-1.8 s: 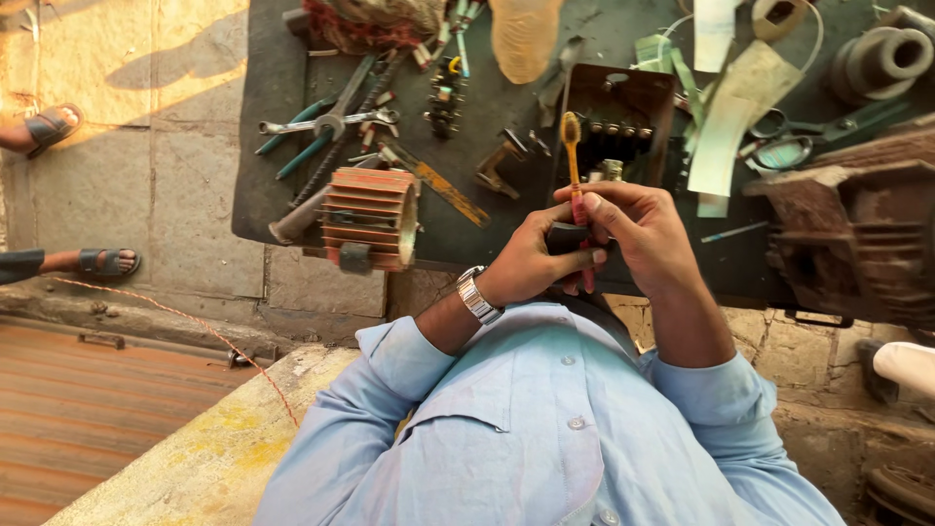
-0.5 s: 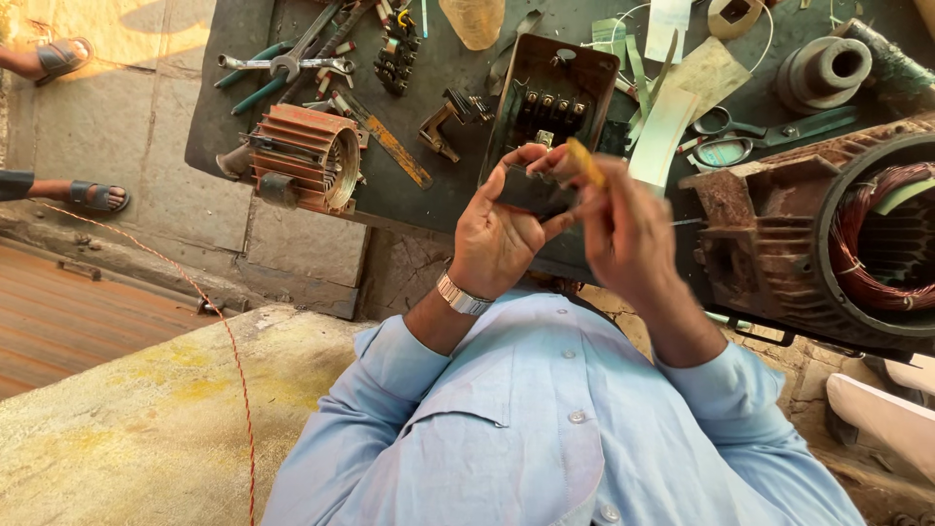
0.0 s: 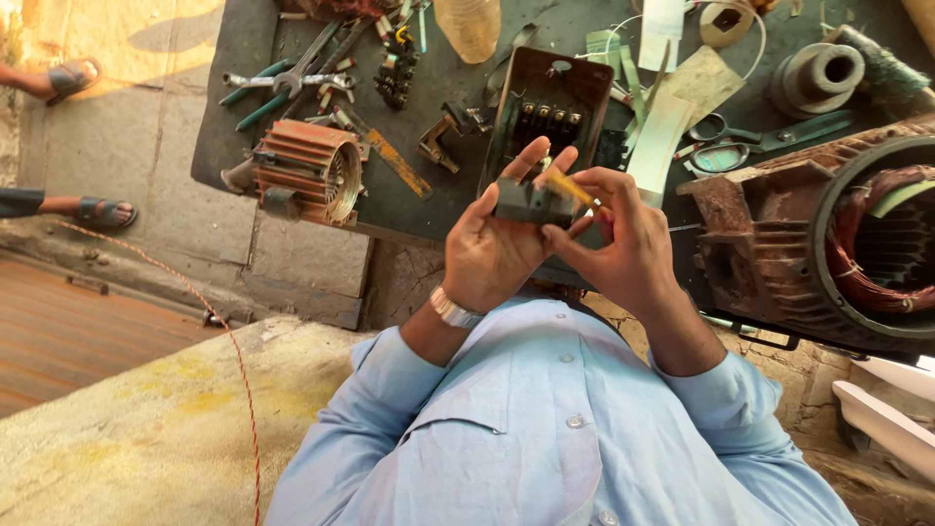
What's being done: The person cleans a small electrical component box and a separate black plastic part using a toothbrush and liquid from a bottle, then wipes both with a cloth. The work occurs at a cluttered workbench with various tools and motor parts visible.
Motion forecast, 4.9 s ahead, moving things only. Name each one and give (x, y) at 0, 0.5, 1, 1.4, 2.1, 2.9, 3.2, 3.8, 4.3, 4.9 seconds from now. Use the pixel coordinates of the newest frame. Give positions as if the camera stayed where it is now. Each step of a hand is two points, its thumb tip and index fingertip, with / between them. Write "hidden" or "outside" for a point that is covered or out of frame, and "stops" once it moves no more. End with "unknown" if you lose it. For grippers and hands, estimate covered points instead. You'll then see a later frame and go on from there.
yellow and pink toothbrush: (584, 197) (781, 179) (797, 210) (630, 229) (594, 233) (587, 211) (592, 221) (559, 232) (558, 227) (590, 217)
black slotted plastic part: (532, 203) (582, 285) (602, 239) (569, 196) (548, 182) (558, 173) (553, 184) (560, 167) (557, 164) (544, 165)
left hand: (489, 178)/(543, 145) (542, 226)/(625, 199) (567, 188)/(629, 126) (512, 133)/(571, 109) (487, 127)/(543, 100) (497, 129)/(552, 100) (493, 136)/(549, 107) (472, 122)/(567, 72) (458, 120)/(555, 52) (487, 113)/(542, 62)
right hand: (544, 232)/(580, 177) (728, 213)/(746, 168) (763, 270)/(781, 223) (642, 254)/(638, 226) (623, 248)/(609, 223) (611, 247)/(593, 218) (609, 244)/(597, 215) (586, 255)/(569, 218) (580, 251)/(564, 217) (598, 241)/(584, 207)

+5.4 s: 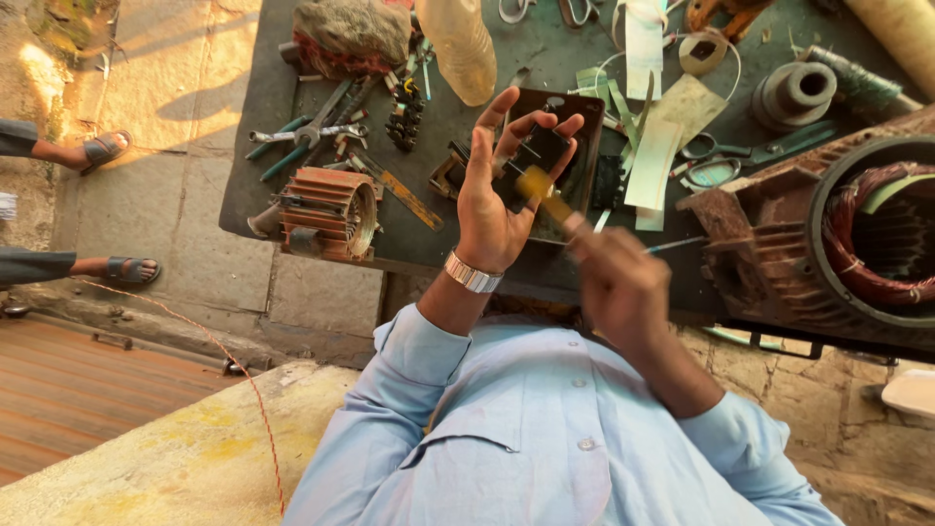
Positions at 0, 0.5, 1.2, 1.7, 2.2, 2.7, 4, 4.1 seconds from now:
yellow and pink toothbrush: (568, 218) (561, 218) (535, 228) (569, 223) (634, 168) (637, 177) (642, 157) (642, 148)
black slotted plastic part: (530, 167) (532, 170) (534, 175) (536, 183) (561, 208) (579, 182) (577, 209) (569, 199)
left hand: (468, 131)/(512, 93) (463, 139)/(520, 120) (491, 149)/(520, 142) (526, 165)/(526, 137) (555, 185)/(561, 131) (578, 198)/(586, 152) (515, 156)/(596, 157) (505, 163)/(589, 147)
right hand: (590, 251)/(572, 219) (576, 249)/(561, 221) (580, 245)/(560, 207) (599, 240)/(588, 208) (605, 219)/(596, 206) (592, 208)/(607, 203) (614, 192)/(609, 199) (609, 188)/(602, 200)

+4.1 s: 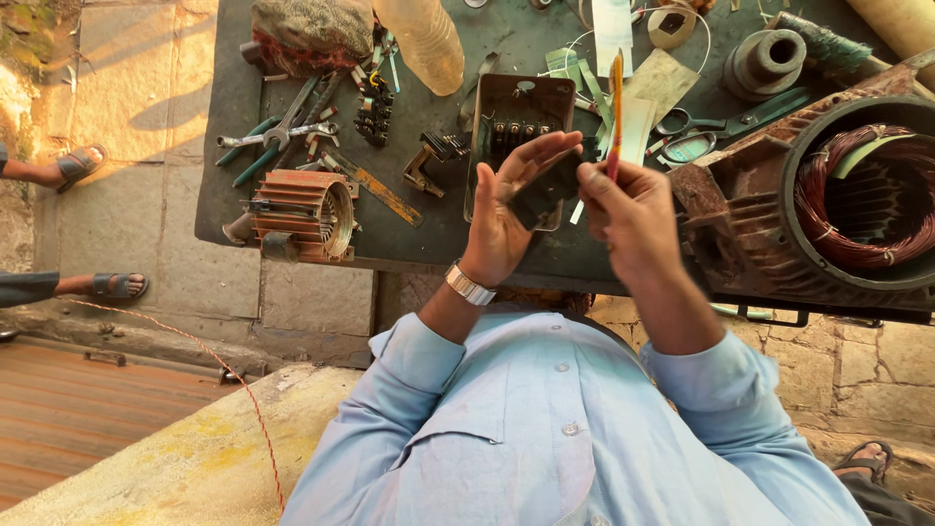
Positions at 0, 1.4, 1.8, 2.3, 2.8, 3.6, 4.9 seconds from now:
yellow and pink toothbrush: (617, 131) (546, 219) (527, 230) (532, 208) (521, 214) (511, 228) (538, 187)
black slotted plastic part: (545, 188) (507, 172) (507, 169) (511, 176) (506, 173) (492, 168) (501, 181)
left hand: (474, 157)/(562, 134) (466, 148)/(496, 136) (464, 149)/(494, 136) (470, 151)/(497, 128) (433, 147)/(489, 118) (443, 143)/(475, 117) (447, 155)/(488, 140)
right hand: (585, 175)/(579, 187) (557, 239)/(548, 210) (558, 238)/(541, 203) (561, 229)/(540, 189) (547, 247)/(524, 207) (538, 253)/(523, 215) (548, 230)/(529, 194)

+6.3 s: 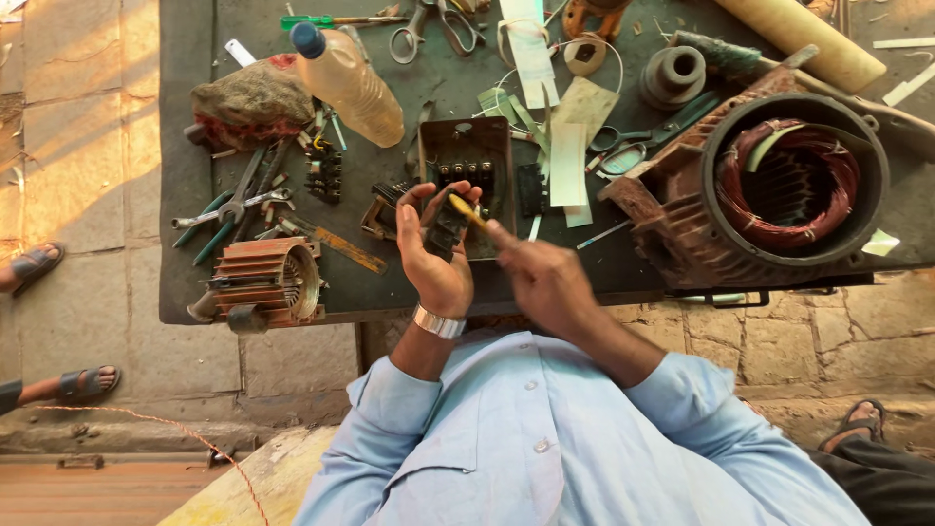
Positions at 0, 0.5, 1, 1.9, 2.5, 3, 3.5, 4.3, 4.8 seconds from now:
yellow and pink toothbrush: (486, 226) (486, 230) (486, 241) (538, 188) (508, 234) (495, 231) (509, 147) (522, 138) (522, 138)
black slotted plastic part: (444, 226) (462, 218) (435, 205) (500, 215) (462, 213) (448, 223) (305, 224) (165, 297) (130, 327)
left hand: (402, 211)/(429, 191) (404, 203)/(441, 178) (360, 199)/(410, 162) (435, 195)/(497, 159) (380, 192)/(474, 167) (383, 190)/(458, 183) (267, 208)/(305, 184) (143, 310)/(161, 259) (114, 349)/(131, 298)
right hand: (509, 266)/(490, 226) (516, 262)/(490, 224) (517, 275)/(498, 236) (518, 228)/(514, 227) (506, 234)/(502, 221) (484, 238)/(486, 226) (494, 177)/(488, 134) (228, 144)/(215, 138) (267, 119)/(264, 107)

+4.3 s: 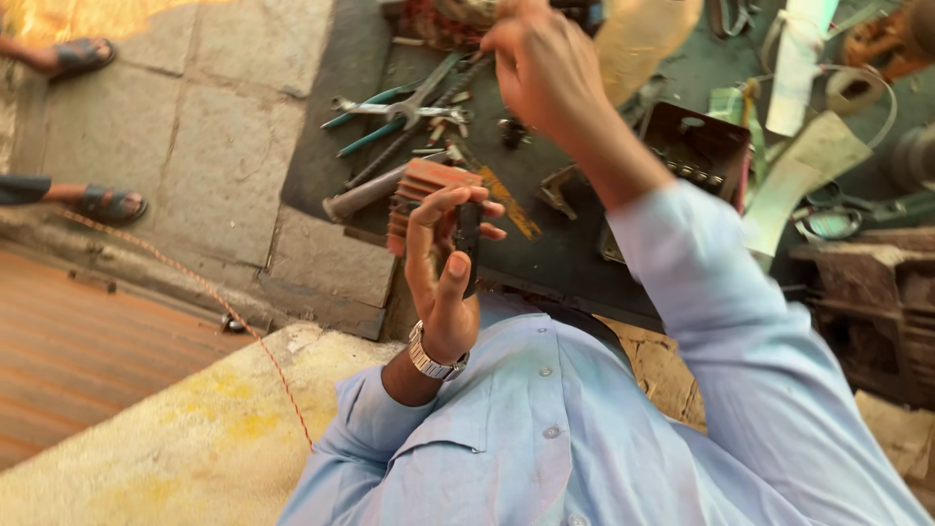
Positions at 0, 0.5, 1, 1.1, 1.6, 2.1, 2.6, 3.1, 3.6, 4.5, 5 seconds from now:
black slotted plastic part: (466, 245) (418, 266) (471, 291) (490, 298) (632, 332) (799, 364) (737, 358) (754, 294) (685, 321) (771, 318) (909, 389)
red and beige patterned cloth: (450, 18) (464, 7) (557, 109) (583, 138) (785, 361) (867, 366) (806, 346) (715, 364) (745, 328) (772, 305) (858, 389)
left hand: (456, 259)/(457, 192) (411, 291)/(411, 225) (463, 300)/(464, 230) (483, 309)/(487, 237) (635, 339)/(641, 272) (835, 387)/(836, 320) (753, 350)/(762, 323) (764, 312)/(797, 249) (620, 277)/(720, 279) (758, 331)/(783, 317) (811, 381)/(786, 388)
right hand: (506, 59)/(494, 45) (491, 26)/(494, 9) unknown

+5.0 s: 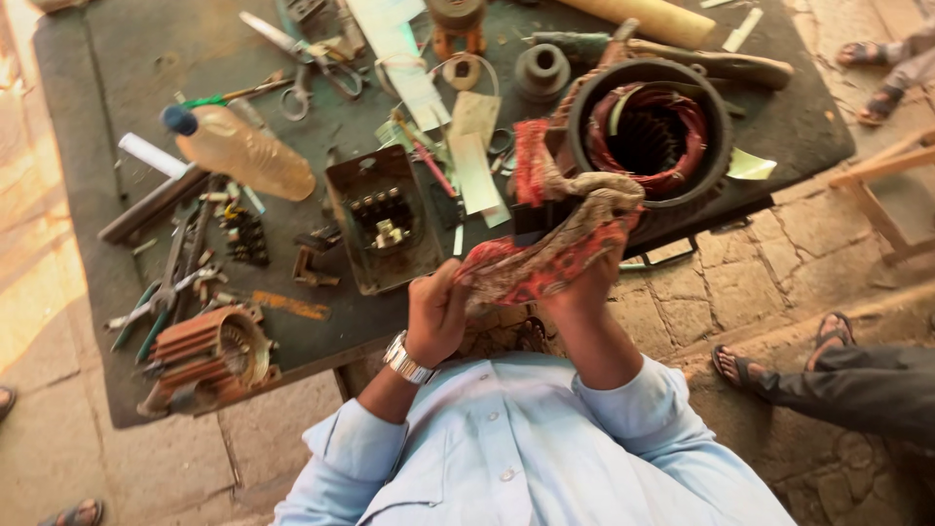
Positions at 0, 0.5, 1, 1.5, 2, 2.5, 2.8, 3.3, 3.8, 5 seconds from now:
black slotted plastic part: (532, 224) (521, 236) (560, 202) (581, 190) (537, 210) (503, 268) (487, 289) (487, 283) (491, 268) hidden
red and beige patterned cloth: (555, 241) (538, 258) (533, 244) (499, 260) (489, 276) (468, 307) (502, 303) (451, 319) (419, 331) (461, 316)
left hand: (466, 270)/(462, 287) (460, 299)/(434, 321) (392, 311)/(397, 297) (279, 324)/(313, 278) (340, 329)/(377, 299) (361, 305)/(401, 292) (410, 298)/(422, 291) (313, 312)/(345, 288) (357, 359)/(368, 304) (439, 328)/(440, 291)
right hand: (588, 219)/(592, 195) (574, 227)/(589, 198) (615, 223)/(630, 186) (617, 223)/(631, 200) (573, 235)/(595, 203) (551, 268)/(564, 232) (539, 288)/(532, 260) (540, 288)/(533, 262) (541, 285)/(551, 248) (494, 310)/(485, 314)

